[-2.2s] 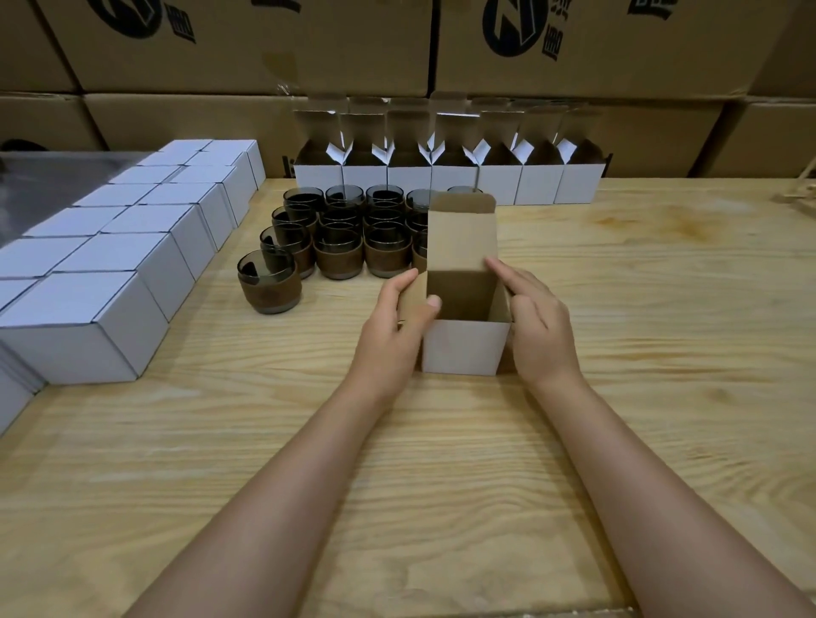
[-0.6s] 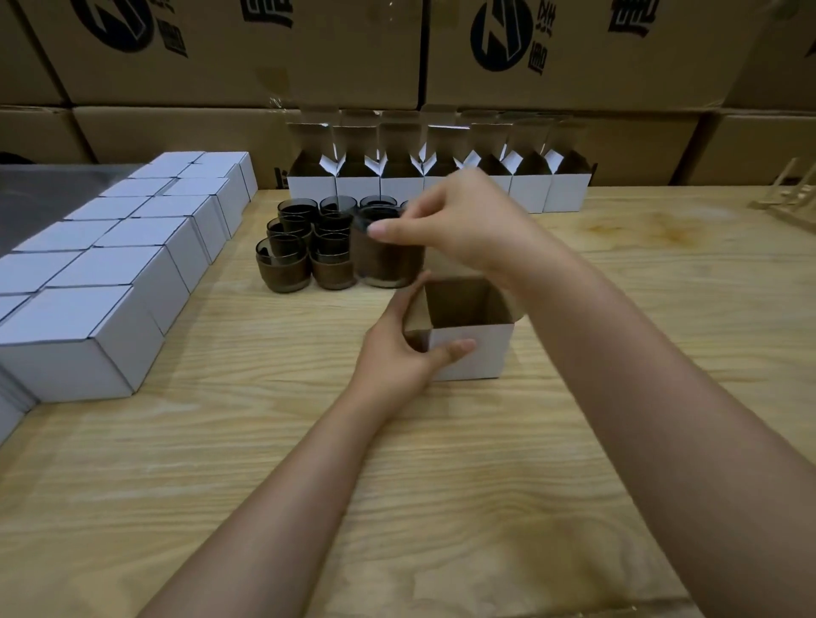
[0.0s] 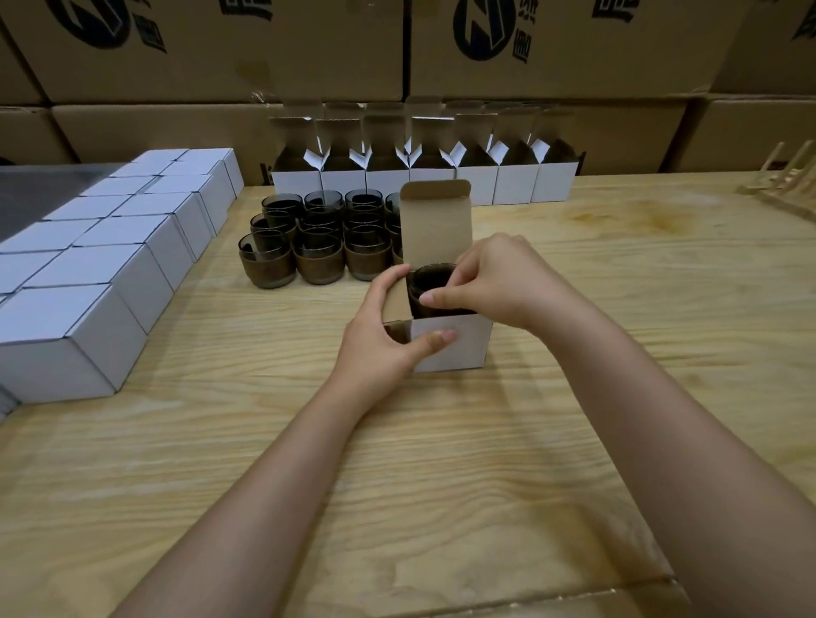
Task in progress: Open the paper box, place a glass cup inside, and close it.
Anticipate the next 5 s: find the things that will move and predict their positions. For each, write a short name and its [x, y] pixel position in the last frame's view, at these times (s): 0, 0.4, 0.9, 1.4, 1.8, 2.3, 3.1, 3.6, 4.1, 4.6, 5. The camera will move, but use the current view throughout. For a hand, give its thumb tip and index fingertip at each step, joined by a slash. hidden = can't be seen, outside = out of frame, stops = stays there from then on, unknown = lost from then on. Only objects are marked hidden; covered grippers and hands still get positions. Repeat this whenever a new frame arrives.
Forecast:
white paper box: [449, 329] [448, 335] [449, 326] [447, 326] [448, 324] [449, 322] [446, 318] [447, 319] [441, 321] [401, 319] [165, 398]
left hand: [453, 332]/[413, 261] [453, 330]/[411, 261] [451, 331]/[411, 262] [446, 335]/[384, 279] [448, 332]/[427, 280] [451, 328]/[426, 272] [444, 329]/[394, 289] [449, 325]/[428, 283] [420, 298]/[424, 301] [426, 351]/[392, 335] [156, 423]/[117, 415]
right hand: [412, 291]/[440, 305] [434, 302]/[450, 312] [526, 278]/[511, 262] [463, 293]/[451, 261] [462, 292]/[455, 254] [468, 297]/[467, 268] [460, 311]/[468, 285] [463, 306]/[466, 291] [465, 301]/[452, 282] [448, 296]/[435, 265] [463, 289]/[436, 276]

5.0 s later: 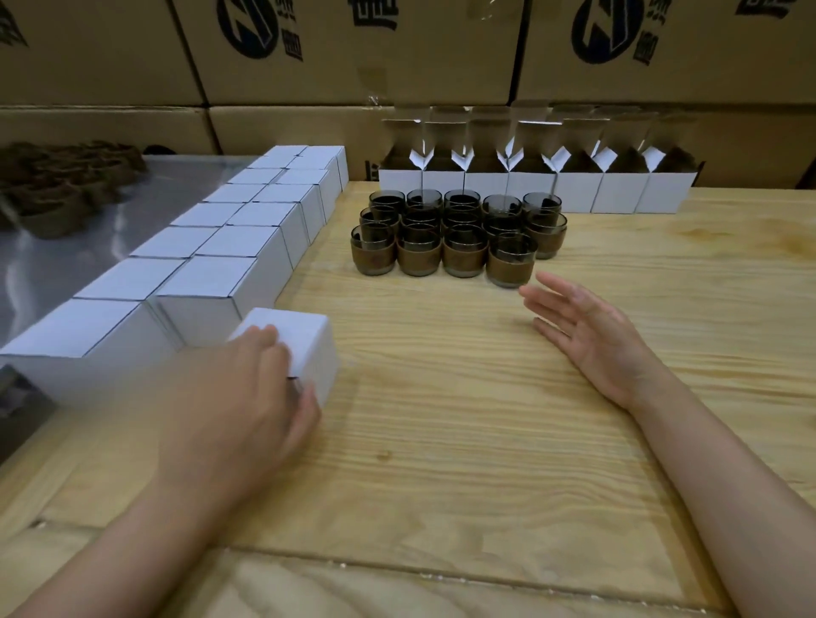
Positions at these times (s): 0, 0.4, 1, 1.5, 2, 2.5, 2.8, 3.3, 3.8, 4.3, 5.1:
white paper box: [291, 357] [178, 352] [195, 356] stops
white paper box: [576, 183] [576, 183] [576, 183] [576, 183] [576, 183] [578, 185] [606, 156] [595, 246] [537, 291] [539, 315] [535, 315]
left hand: [295, 375]/[267, 364] [186, 355]/[152, 335] [408, 321]/[403, 299] [493, 314]/[503, 317] [508, 315]/[506, 318] [509, 322]/[506, 329] [504, 315]/[503, 320] [521, 284]/[497, 262] [537, 289]/[498, 253] [531, 296]/[504, 264] [503, 286]/[486, 273]
right hand: [563, 294]/[534, 279] [564, 296]/[534, 282] [565, 296]/[536, 282] [572, 293]/[553, 284] [588, 201]/[589, 175] [585, 183]/[580, 176] [610, 158]/[607, 153] [591, 285]/[594, 272] [537, 311]/[541, 319] [608, 271]/[598, 265] [592, 305]/[579, 269]

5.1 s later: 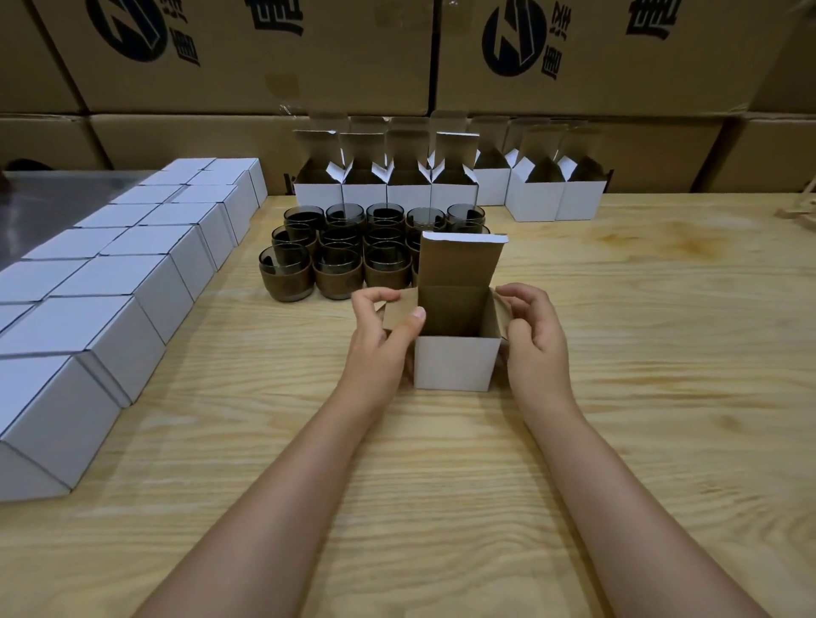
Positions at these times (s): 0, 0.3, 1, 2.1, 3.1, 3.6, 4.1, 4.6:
white paper box: [456, 339] [458, 349] [468, 358] [441, 333] stops
glass cup with brown sleeve: hidden hidden hidden [496, 277] [440, 289] [429, 306] stops
left hand: [421, 310]/[403, 297] [425, 326]/[436, 292] [466, 378]/[441, 285] [441, 348]/[403, 269] [447, 346]/[404, 267] [445, 344]/[403, 267] [443, 343]/[403, 266] [444, 345]/[379, 257]
right hand: [514, 323]/[497, 287] [510, 333]/[486, 275] [523, 330]/[489, 290] [489, 282]/[505, 265] [445, 284]/[454, 282] [438, 315]/[443, 323] [507, 248]/[496, 221] [457, 285]/[452, 268]

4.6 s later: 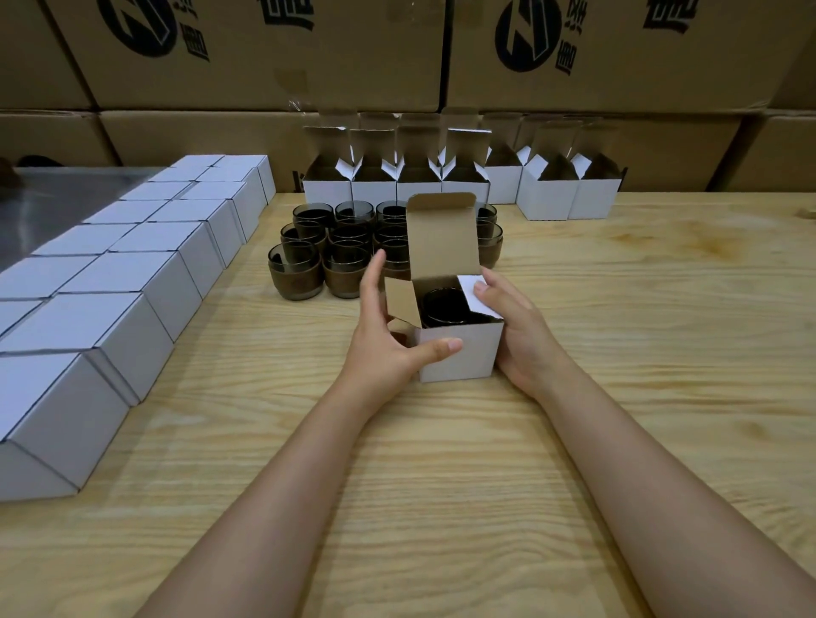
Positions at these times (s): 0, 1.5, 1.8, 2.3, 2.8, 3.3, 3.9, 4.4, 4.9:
white paper box: [456, 334] [455, 328] [453, 327] [453, 326] [452, 327] [452, 327] [326, 318] [231, 276] [247, 230]
left hand: [457, 345]/[390, 255] [451, 337]/[403, 299] [451, 338]/[403, 298] [442, 302]/[415, 281] [437, 313]/[444, 295] [437, 307]/[449, 305] [349, 327]/[310, 324] [239, 300]/[211, 300] [263, 216]/[238, 236]
right hand: [471, 284]/[466, 266] [479, 293]/[475, 283] [475, 298]/[477, 287] [474, 296]/[478, 287] [472, 307]/[476, 294] [481, 308]/[477, 304] [454, 307]/[433, 286] [462, 314]/[437, 294] [469, 304]/[440, 292]

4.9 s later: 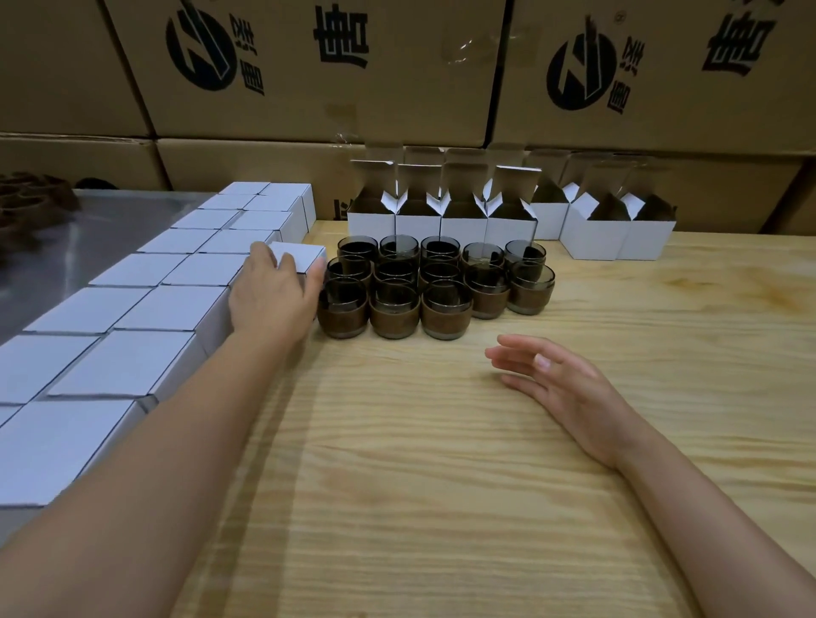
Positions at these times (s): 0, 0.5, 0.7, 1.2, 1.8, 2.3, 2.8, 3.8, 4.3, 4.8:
white paper box: [296, 265] [327, 230] [325, 225] [318, 236] stops
white paper box: [511, 224] [511, 224] [511, 224] [511, 224] [511, 224] [508, 219] [528, 185] [513, 358] [522, 366] [527, 366]
left hand: [314, 254]/[286, 270] [327, 216]/[320, 233] [332, 212]/[322, 231] [441, 272]/[444, 289] [480, 356]/[474, 365] [486, 386]/[483, 392] [484, 368]/[478, 379] [528, 388]/[482, 320] [546, 406]/[490, 322] [543, 406]/[490, 324]
right hand: [530, 361]/[496, 342] [540, 355]/[501, 338] [541, 351]/[502, 335] [527, 352]/[502, 337] [541, 281]/[523, 284] [496, 198]/[500, 224] [527, 178]/[529, 189] [530, 349]/[528, 353] [557, 318]/[562, 302] [576, 341]/[565, 325]

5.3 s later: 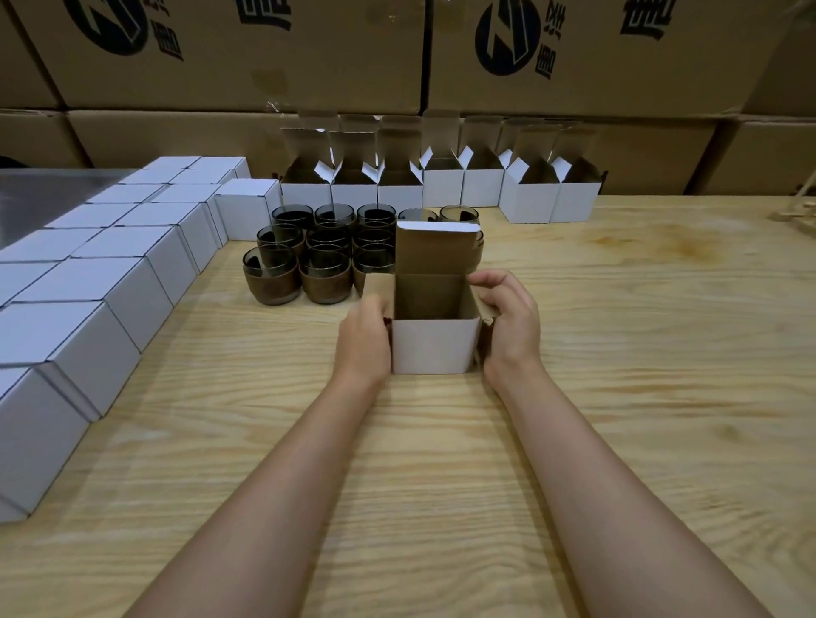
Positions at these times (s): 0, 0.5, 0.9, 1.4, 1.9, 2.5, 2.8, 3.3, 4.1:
white paper box: [435, 324] [437, 329] [456, 336] stops
glass cup with brown sleeve: [374, 265] [374, 265] [374, 265] [374, 265] [374, 275] [454, 259] [462, 303] [446, 311] [447, 311]
left hand: [379, 291]/[402, 314] [385, 308]/[409, 274] [450, 332]/[424, 275] [453, 326]/[427, 273] [453, 329]/[429, 280] [455, 327]/[426, 271] [451, 328]/[428, 274] [451, 327]/[427, 271] [445, 319]/[419, 254]
right hand: [479, 297]/[468, 282] [482, 297]/[456, 255] [502, 301]/[475, 270] [364, 265]/[369, 259] [366, 272]/[374, 273] [446, 248]/[455, 242] [451, 308]/[460, 294] [447, 324]/[455, 285] [472, 301]/[459, 292]

